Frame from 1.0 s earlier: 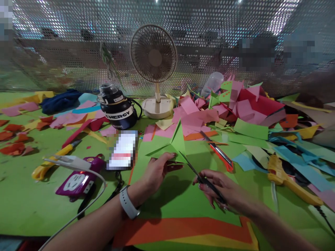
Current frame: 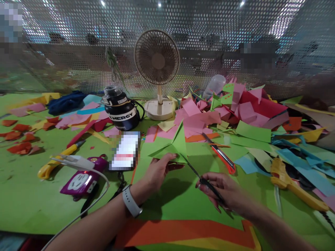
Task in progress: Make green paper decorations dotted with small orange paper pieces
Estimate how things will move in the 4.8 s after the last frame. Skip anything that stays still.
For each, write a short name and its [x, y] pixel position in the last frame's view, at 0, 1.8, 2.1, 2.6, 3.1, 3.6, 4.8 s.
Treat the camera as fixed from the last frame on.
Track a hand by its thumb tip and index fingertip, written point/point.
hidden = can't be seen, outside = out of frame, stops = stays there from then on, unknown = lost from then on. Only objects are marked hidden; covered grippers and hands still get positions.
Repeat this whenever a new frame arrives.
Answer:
folded green paper: [174, 146] [179, 149] [180, 151] [180, 152] [180, 152] [182, 153] [178, 147]
black scissors: [203, 181] [200, 179] [200, 180] [199, 178] [200, 180] [200, 179] [284, 170]
left hand: [176, 153]/[177, 157] [179, 162]/[181, 168] [181, 165]/[183, 172] [180, 165]/[184, 175] [182, 166]/[185, 172] [180, 164]/[184, 173] [178, 155]/[176, 155]
right hand: [195, 187]/[197, 190] [192, 190]/[197, 191] [192, 189]/[197, 191] [193, 191]/[196, 190] [193, 190]/[198, 190] [193, 190]/[196, 189] [271, 169]/[267, 161]

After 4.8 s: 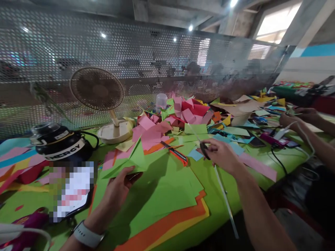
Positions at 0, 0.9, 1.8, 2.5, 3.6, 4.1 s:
folded green paper: [133, 160] [155, 167] [160, 178] stops
black scissors: [203, 147] hidden [192, 148] stops
left hand: [134, 167]/[132, 168] [152, 177]/[151, 182] [150, 188]/[157, 182] [150, 189]/[157, 180] [150, 192]/[158, 183] [150, 192]/[158, 184]
right hand: [197, 149]/[198, 145] [178, 161]/[169, 153] [168, 177]/[165, 180] [163, 171]/[161, 173] [165, 174]/[162, 168] [165, 174]/[161, 168]

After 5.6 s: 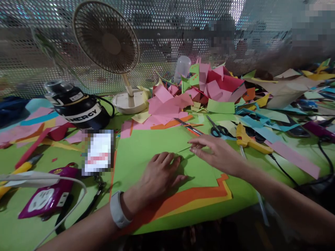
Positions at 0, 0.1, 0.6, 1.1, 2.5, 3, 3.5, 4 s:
folded green paper: [184, 155] [184, 157] [182, 158] [183, 157] [182, 157] [183, 157] [182, 159] [178, 160]
left hand: [186, 177]/[182, 161] [186, 177]/[181, 160] [186, 179]/[180, 159] [183, 184]/[182, 163] [182, 157]/[171, 167] [185, 164]/[174, 177] [178, 181]/[177, 153] [179, 182]/[176, 153]
right hand: [192, 150]/[188, 144] [189, 163]/[185, 149] [189, 180]/[182, 157] [188, 179]/[181, 156] [187, 162]/[197, 163] [185, 166]/[199, 163] [186, 175]/[201, 175] [182, 168]/[188, 164]

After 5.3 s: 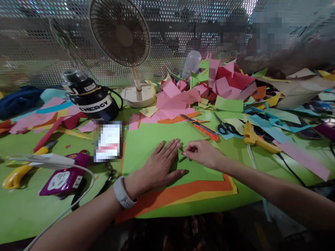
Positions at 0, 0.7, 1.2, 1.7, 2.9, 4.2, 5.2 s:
right hand: [184, 153]/[186, 157] [193, 166]/[194, 162] [182, 153]/[187, 157] [183, 153]/[186, 153] [195, 160]/[189, 152] [184, 155]/[195, 157] [184, 159]/[195, 159]

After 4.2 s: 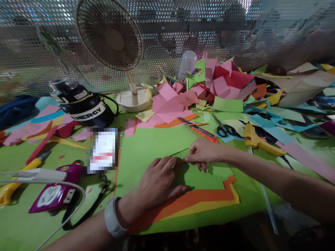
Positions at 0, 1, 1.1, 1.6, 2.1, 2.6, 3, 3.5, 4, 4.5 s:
folded green paper: [179, 157] [177, 159] [179, 159] [180, 158] [176, 160] [174, 152] [177, 150] [179, 140] [182, 150] [181, 152]
left hand: [188, 190]/[181, 165] [175, 169]/[167, 174] [182, 167]/[172, 180] [184, 163]/[175, 181] [176, 170]/[164, 188] [169, 143]/[165, 149] [176, 143]/[173, 147] [180, 149]/[174, 141] [184, 152]/[178, 144] [184, 151]/[178, 146]
right hand: [182, 162]/[194, 164] [182, 167]/[193, 165] [182, 167]/[194, 166] [182, 168]/[194, 166] [181, 167]/[194, 165] [190, 147]/[188, 144] [188, 143]/[187, 145] [199, 138]/[186, 135] [199, 145]/[187, 149] [199, 143]/[187, 146]

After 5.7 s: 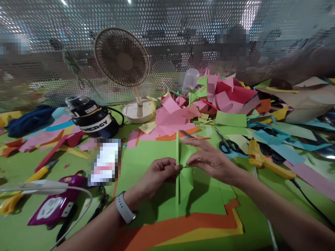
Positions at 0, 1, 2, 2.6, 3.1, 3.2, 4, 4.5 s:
folded green paper: [183, 173] [188, 180] [191, 176] [190, 177] [190, 178] [190, 179] [184, 183] [183, 184]
left hand: [182, 168]/[179, 168] [186, 169]/[178, 175] [187, 172]/[185, 173] [191, 174]/[187, 176] [189, 172]/[187, 174] [189, 173]/[189, 174] [187, 176]/[187, 174] [185, 177]/[185, 174]
right hand: [192, 162]/[187, 165] [188, 165]/[190, 166] [185, 159]/[185, 149] [186, 160]/[183, 154] [187, 157]/[186, 155] [186, 159]/[187, 162] [183, 167]/[191, 173] [182, 167]/[190, 172]

